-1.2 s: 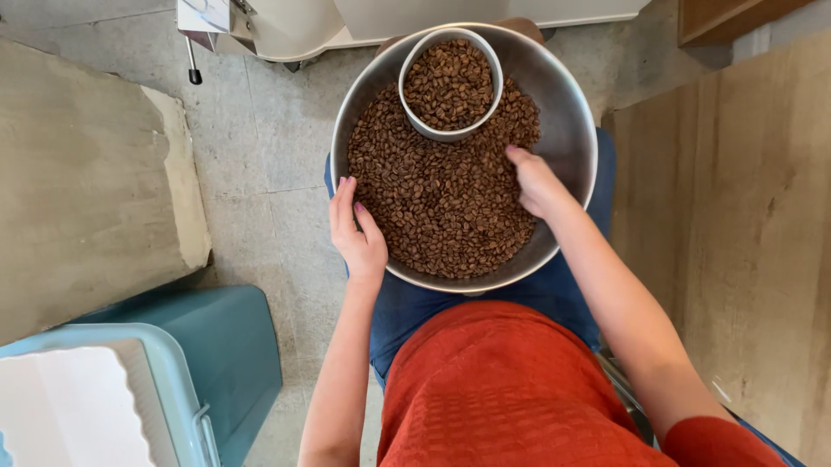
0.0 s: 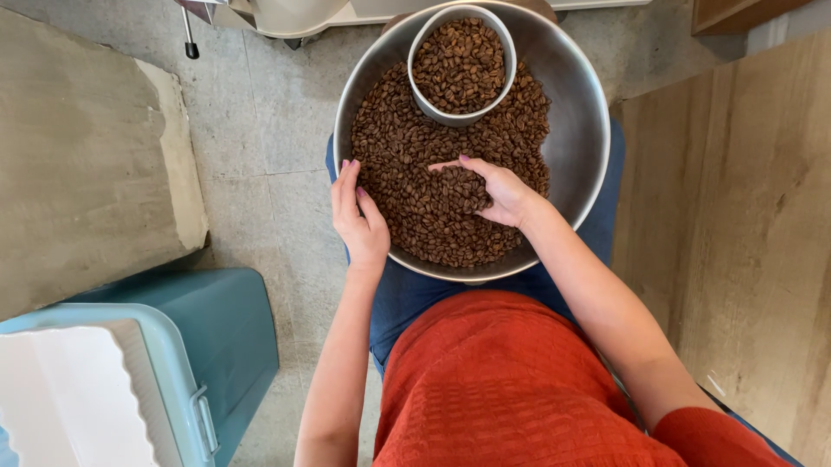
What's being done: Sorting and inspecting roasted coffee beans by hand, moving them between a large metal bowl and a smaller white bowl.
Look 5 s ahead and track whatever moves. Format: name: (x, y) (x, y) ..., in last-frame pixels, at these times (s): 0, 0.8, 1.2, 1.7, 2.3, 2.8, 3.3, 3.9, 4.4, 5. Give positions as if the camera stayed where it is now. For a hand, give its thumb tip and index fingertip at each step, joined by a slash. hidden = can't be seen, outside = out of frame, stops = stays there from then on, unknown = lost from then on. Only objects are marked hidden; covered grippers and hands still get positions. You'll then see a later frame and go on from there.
left hand: (354, 188)/(355, 160) (442, 190)/(442, 178) (448, 186)/(448, 181) (447, 177)/(447, 173) (454, 64)/(452, 65) (433, 86)/(433, 87) (366, 186)/(325, 168) (360, 195)/(354, 179) (359, 194)/(352, 177) (361, 200)/(361, 184)
right hand: (459, 158)/(431, 167) (468, 157)/(433, 168) (469, 157)/(435, 168) (479, 170)/(457, 164) (480, 241)/(470, 227) (527, 177)/(518, 167) (596, 122)/(592, 112) (538, 134)/(534, 123) (535, 134)/(531, 130) (504, 64)/(500, 39)

